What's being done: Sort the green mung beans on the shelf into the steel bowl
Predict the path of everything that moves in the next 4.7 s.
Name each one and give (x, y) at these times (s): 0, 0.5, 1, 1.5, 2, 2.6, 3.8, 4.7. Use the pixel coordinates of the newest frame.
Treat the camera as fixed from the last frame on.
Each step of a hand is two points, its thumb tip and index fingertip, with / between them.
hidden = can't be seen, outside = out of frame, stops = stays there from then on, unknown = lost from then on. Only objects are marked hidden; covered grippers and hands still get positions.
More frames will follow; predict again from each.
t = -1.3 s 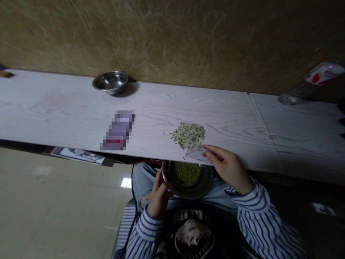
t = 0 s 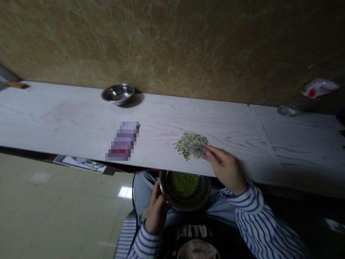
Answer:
clear plastic protractor: (199, 152) (193, 160) (198, 160) (203, 164) (199, 163) (195, 165) (192, 165) (194, 162)
right hand: (208, 152)/(201, 146) (204, 160)/(196, 155) (209, 162)/(202, 155) (214, 166)/(208, 159) (209, 164)/(203, 157) (206, 166)/(199, 160) (203, 166)/(196, 159) (203, 163)/(197, 155)

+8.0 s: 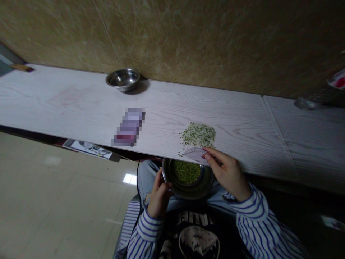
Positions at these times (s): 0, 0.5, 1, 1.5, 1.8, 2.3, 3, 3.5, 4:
clear plastic protractor: (196, 155) (198, 151) (204, 148) (195, 150) (198, 148) (188, 151) (190, 152) (193, 148) (188, 151)
right hand: (207, 155)/(201, 149) (206, 153)/(201, 146) (212, 151)/(209, 144) (206, 153)/(200, 145) (207, 150)/(202, 143) (199, 150)/(193, 144) (201, 151)/(194, 146) (202, 150)/(196, 144) (198, 151)/(190, 146)

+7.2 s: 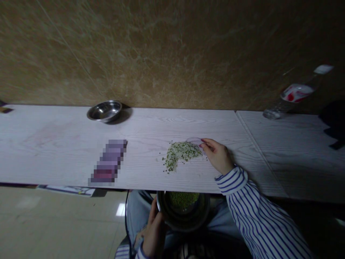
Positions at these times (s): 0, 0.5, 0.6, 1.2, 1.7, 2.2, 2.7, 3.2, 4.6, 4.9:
steel bowl with green mung beans: (183, 207) (184, 208) (185, 208) (185, 207) (179, 207) (178, 206) (178, 207) (178, 207) (172, 205) (172, 206)
clear plastic protractor: (195, 142) (190, 151) (190, 153) (193, 131) (177, 125) (167, 131) (162, 138) (155, 149) (154, 170) (158, 158)
left hand: (166, 205)/(160, 192) (167, 207)/(161, 193) (167, 207)/(161, 193) (164, 207)/(159, 194) (158, 213)/(155, 197) (157, 215)/(154, 197) (156, 215)/(154, 198) (157, 216)/(155, 198) (153, 217)/(148, 196) (153, 217)/(149, 195)
right hand: (202, 144)/(199, 140) (197, 153)/(193, 148) (197, 154)/(193, 150) (197, 135)/(198, 132) (176, 120)/(178, 118) (169, 133)/(170, 129) (165, 139)/(165, 136) (160, 149)/(159, 146) (158, 164)/(154, 164) (164, 154)/(160, 154)

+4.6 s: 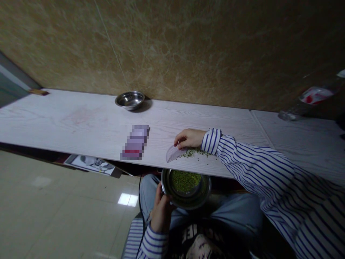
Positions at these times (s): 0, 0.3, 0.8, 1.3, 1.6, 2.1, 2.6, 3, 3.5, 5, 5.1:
steel bowl with green mung beans: (186, 187) (186, 188) (184, 186) (183, 186) (182, 186) (182, 186) (180, 185) (176, 184) (174, 184) (179, 187) (179, 187)
clear plastic protractor: (174, 153) (178, 143) (198, 161) (199, 160) (196, 161) (198, 159) (195, 158) (188, 156) (179, 164) (195, 148) (193, 147)
pile of mung beans mixed with rice: (194, 153) (194, 153) (194, 153) (194, 153) (194, 153) (194, 153) (194, 153) (194, 153) (194, 153) (201, 141) (201, 141)
left hand: (171, 193)/(164, 178) (171, 193)/(164, 177) (169, 191)/(163, 176) (170, 190)/(164, 176) (169, 191)/(163, 177) (168, 190)/(163, 177) (166, 190)/(161, 176) (162, 190)/(156, 175) (159, 190)/(155, 176) (164, 190)/(159, 176) (163, 190)/(158, 176)
right hand: (178, 148)/(175, 148) (185, 141)/(181, 140) (206, 164)/(201, 160) (207, 161)/(203, 158) (204, 161)/(200, 158) (205, 159)/(201, 155) (201, 159)/(197, 155) (196, 157)/(192, 153) (188, 163)/(183, 160) (201, 151)/(198, 148) (200, 149)/(197, 146)

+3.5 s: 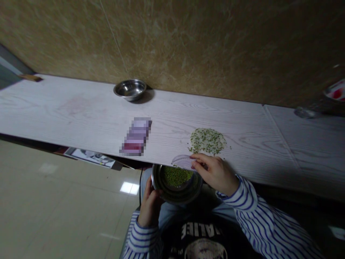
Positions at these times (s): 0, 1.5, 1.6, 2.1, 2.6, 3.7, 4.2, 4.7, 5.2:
clear plastic protractor: (183, 162) (202, 146) (199, 144) (199, 146) (197, 158) (197, 154) (193, 150) (188, 143) (194, 151)
right hand: (194, 162)/(188, 159) (208, 150)/(204, 145) (207, 147)/(203, 143) (206, 151)/(202, 146) (206, 159)/(201, 155) (206, 156)/(202, 153) (200, 151)/(196, 147) (196, 145)/(193, 141) (202, 153)/(199, 149)

